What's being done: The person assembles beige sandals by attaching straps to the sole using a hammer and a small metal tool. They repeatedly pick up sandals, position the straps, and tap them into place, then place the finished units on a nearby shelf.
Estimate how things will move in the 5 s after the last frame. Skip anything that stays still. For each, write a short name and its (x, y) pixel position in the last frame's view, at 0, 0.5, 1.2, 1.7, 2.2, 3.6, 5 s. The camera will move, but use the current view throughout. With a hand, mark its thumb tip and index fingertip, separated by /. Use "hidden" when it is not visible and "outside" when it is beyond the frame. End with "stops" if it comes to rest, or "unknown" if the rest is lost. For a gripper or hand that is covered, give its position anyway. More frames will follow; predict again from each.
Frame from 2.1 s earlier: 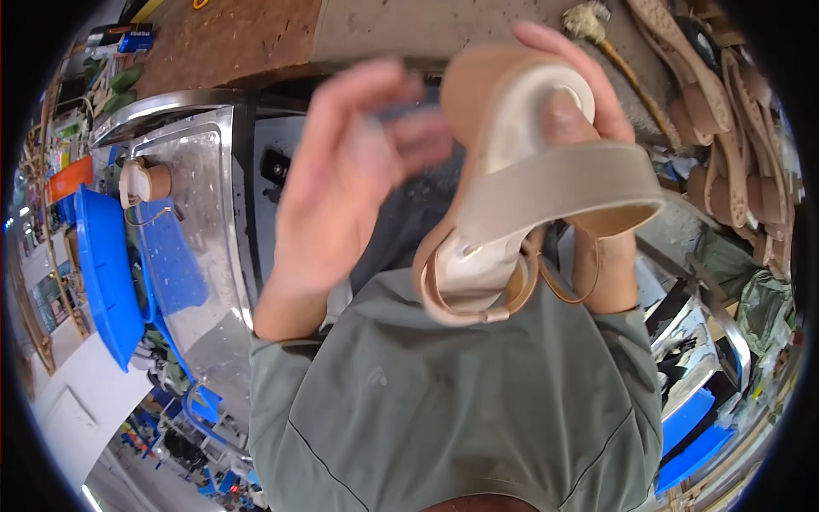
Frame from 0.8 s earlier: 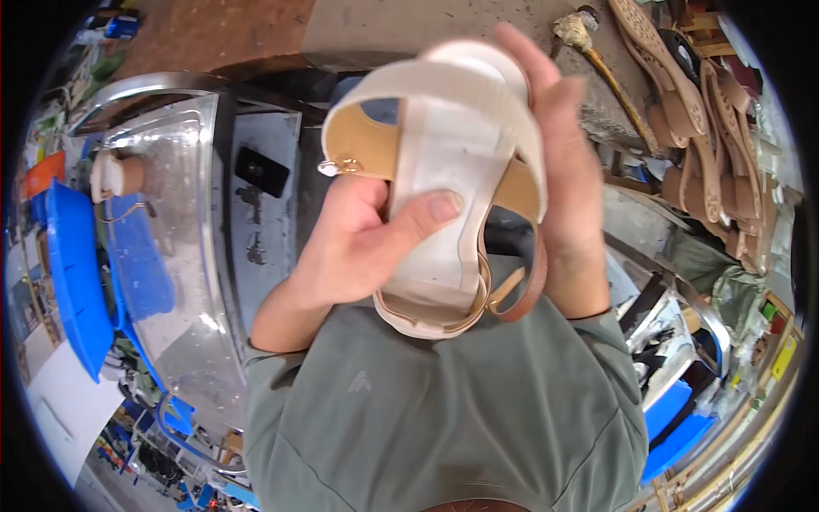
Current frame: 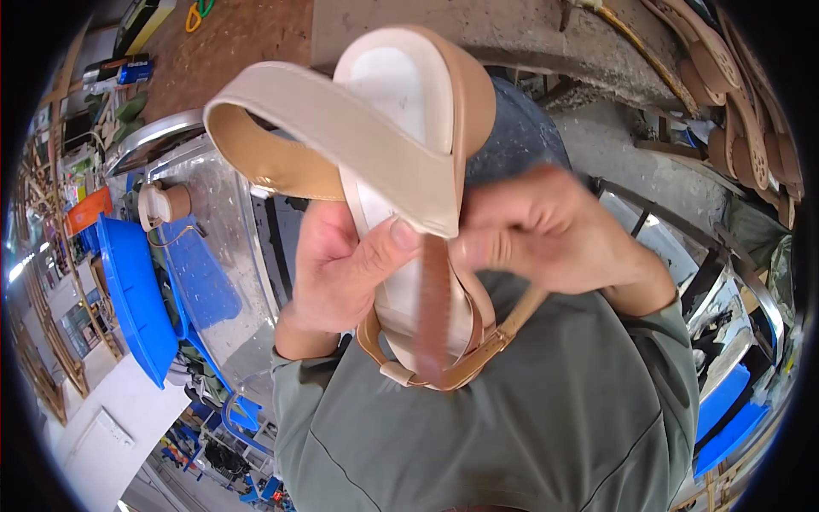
beige block-heel sandal: (407, 205) (415, 210) (413, 219) (442, 212) (469, 229) (477, 235) (413, 267)
left hand: (413, 225)/(418, 159) (437, 268)/(414, 170) (432, 270)/(414, 182) (445, 244)/(447, 169) (492, 279)/(493, 231) (425, 186)/(497, 121) (463, 281)/(302, 148)
right hand: (449, 244)/(470, 249) (467, 273)/(493, 281) (466, 250)/(452, 214) (510, 238)/(396, 138) (600, 172)/(427, 44) (484, 190)/(468, 96) (485, 255)/(488, 248)

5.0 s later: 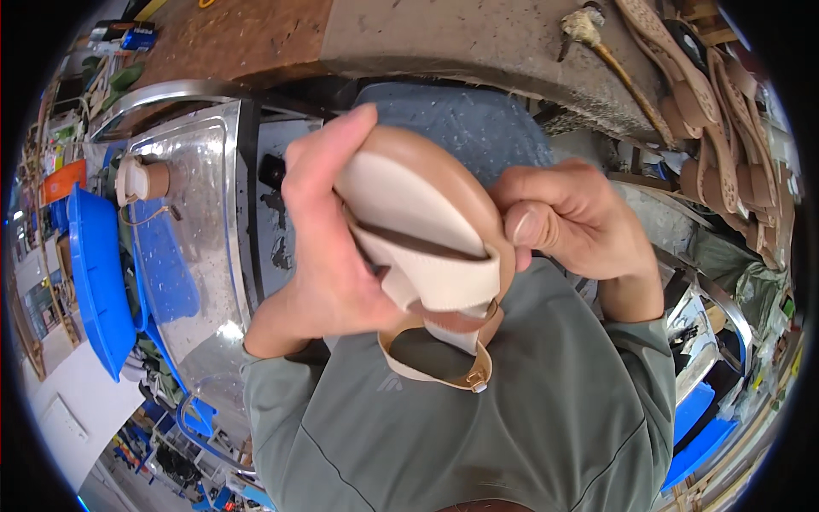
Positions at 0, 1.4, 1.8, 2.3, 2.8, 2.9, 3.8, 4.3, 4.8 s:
beige block-heel sandal: (429, 243) (455, 235) (433, 222) (431, 226) (439, 234) (445, 230) (448, 237) (446, 242) (524, 217)
left hand: (465, 267)/(353, 105) (477, 263)/(388, 97) (469, 251)/(352, 87) (469, 252)/(340, 102) (478, 280)/(354, 98) (479, 278)/(349, 100) (480, 292)/(349, 106) (475, 276)/(339, 104) (512, 332)/(448, 78)
right hand: (502, 233)/(494, 236) (511, 270)/(521, 283) (493, 259)/(483, 265) (484, 273)/(474, 267) (496, 279)/(486, 272) (503, 271)/(490, 256) (506, 275)/(510, 260) (508, 288)/(499, 259) (557, 231)/(525, 78)

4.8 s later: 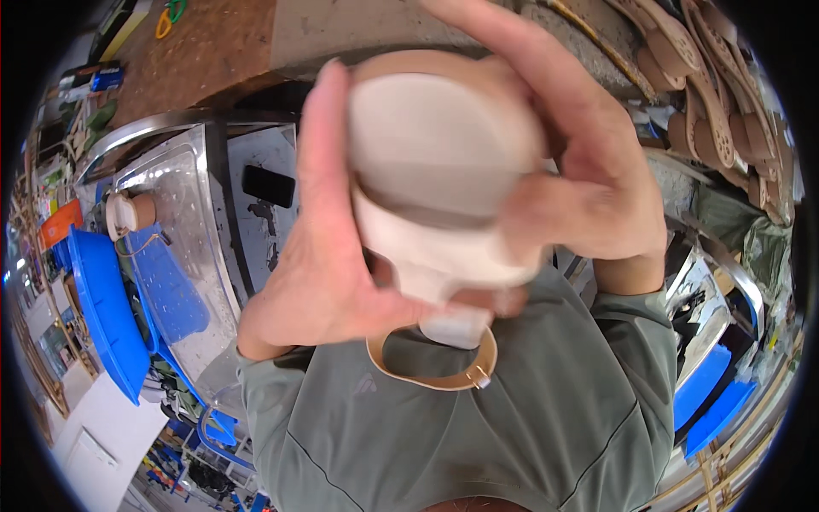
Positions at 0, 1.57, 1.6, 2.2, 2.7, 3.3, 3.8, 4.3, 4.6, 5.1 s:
beige block-heel sandal: (442, 211) (424, 225) (439, 211) (359, 200) (353, 220) (333, 209) (328, 217) (348, 229) (354, 237) (350, 238)
hammer with wrapped head: (595, 36) (595, 36) (595, 36) (595, 36) (595, 36) (595, 36) (566, 32) (504, 295) (511, 340) (523, 331)
left hand: (460, 336)/(342, 72) (333, 94)/(465, 100) (343, 101)/(456, 100) (377, 258)/(362, 154) (403, 324)/(357, 185) (360, 271)/(368, 184) (357, 277)/(341, 161) (389, 300)/(362, 155) (398, 313)/(365, 163) (383, 316)/(343, 165)
right hand: (473, 225)/(427, 47) (416, 154)/(390, 44) (449, 100)/(442, 12) (462, 226)/(457, 242) (434, 324)/(463, 325) (529, 37)/(518, 19) outside (569, 368)/(540, 258) (523, 399)/(505, 336) (548, 403)/(533, 337)

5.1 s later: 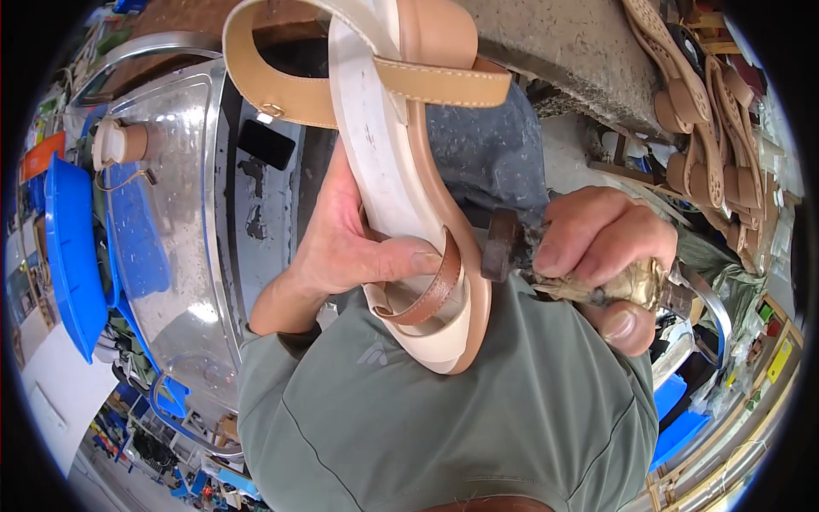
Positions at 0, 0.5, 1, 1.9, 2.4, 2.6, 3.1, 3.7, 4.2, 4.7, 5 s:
beige block-heel sandal: (407, 186) (403, 178) (415, 178) (433, 146) (429, 120) (448, 111) (435, 129) outside (397, 128) (395, 131) (386, 145)
hammer with wrapped head: (589, 275) (575, 314) (604, 257) (632, 232) (653, 244) (631, 289) outside (609, 21) stops
left hand: (444, 263)/(398, 119) (443, 274)/(385, 112) (462, 264)/(417, 123) (435, 171)/(459, 117) (433, 116)/(475, 68) (461, 124)/(498, 71) (429, 110)/(478, 97) (320, 50)/outside (429, 157)/(453, 121) (326, 113)/(389, 112) (390, 143)/(418, 105)
right hand: (601, 344)/(593, 283) (552, 376)/(555, 344) (641, 326)/(617, 251) (620, 268)/(604, 208) (633, 290)/(643, 204) (581, 300)/(611, 244) outside (481, 116)/(580, 69) (521, 173)/(500, 159) (530, 220)/(520, 179) (550, 2)/outside

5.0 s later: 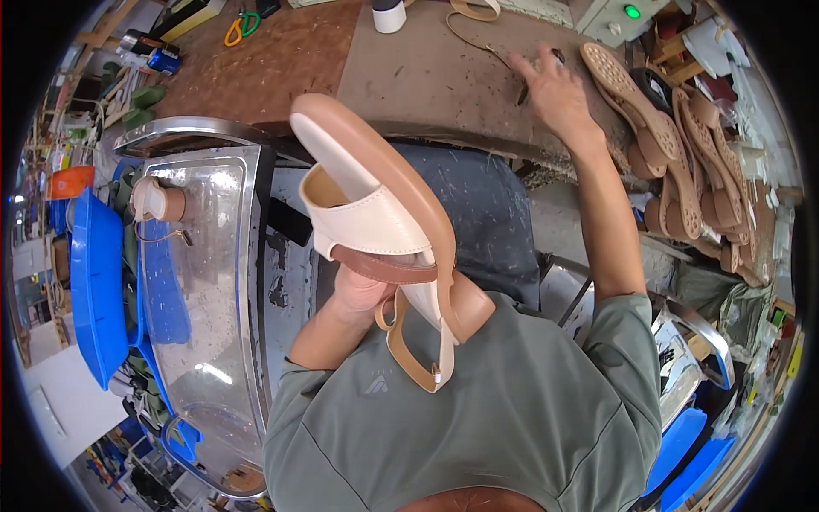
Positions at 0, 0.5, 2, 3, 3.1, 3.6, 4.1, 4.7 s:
beige block-heel sandal: (390, 237) (392, 212) (403, 227) (442, 191) (418, 198) (459, 220) (452, 245) (484, 226)
hammer with wrapped head: (550, 70) (570, 119) (577, 292) (572, 280) (561, 224) (556, 105) stops
left hand: (392, 237)/(415, 204) (397, 224)/(400, 181) (442, 267)/(443, 215) (460, 232)/(456, 194) (432, 212)/(430, 178) (456, 258)/(427, 190) (447, 163)/(455, 166) (469, 150)/(481, 157)
right hand: (530, 88)/(519, 59) (551, 56)/(546, 40) (566, 374)/(595, 324) (520, 313)/(539, 295) (520, 234)/(540, 200) (509, 142)/(486, 89) (464, 165)/(448, 163) (487, 152)/(475, 157)

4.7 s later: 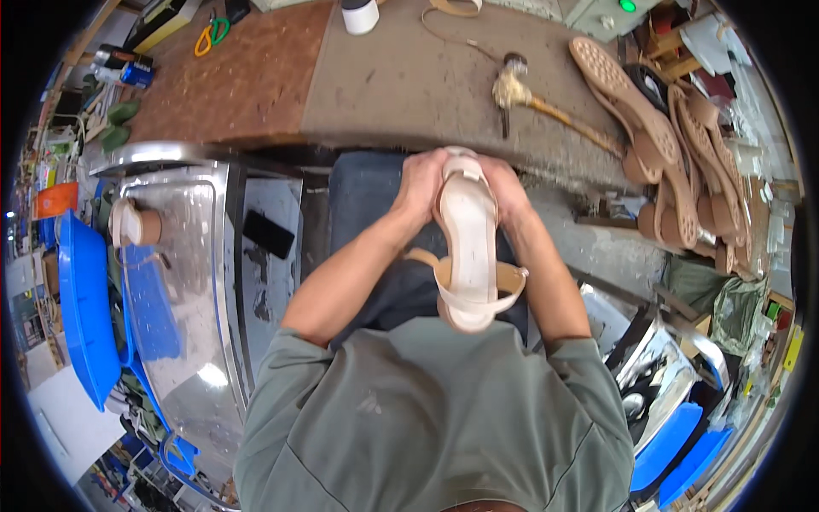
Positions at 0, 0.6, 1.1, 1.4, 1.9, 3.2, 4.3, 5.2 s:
beige block-heel sandal: (467, 237) (428, 312) (145, 283) stops
cream sandal upper with straps: hidden hidden hidden hidden hidden hidden (398, 217) (361, 222)
tan heeled sole: outside outside outside outside outside outside outside (401, 51)
left hand: (448, 158)/(462, 164) (374, 266)/(413, 223) (134, 284)/(141, 265) (123, 302)/(123, 299) (242, 139)/(240, 118) outside (378, 167)/(388, 157) (306, 156)/(327, 148)
right hand: (468, 158)/(455, 164) (435, 258)/(430, 224) (340, 136)/(338, 129) (383, 130)/(378, 128) unknown

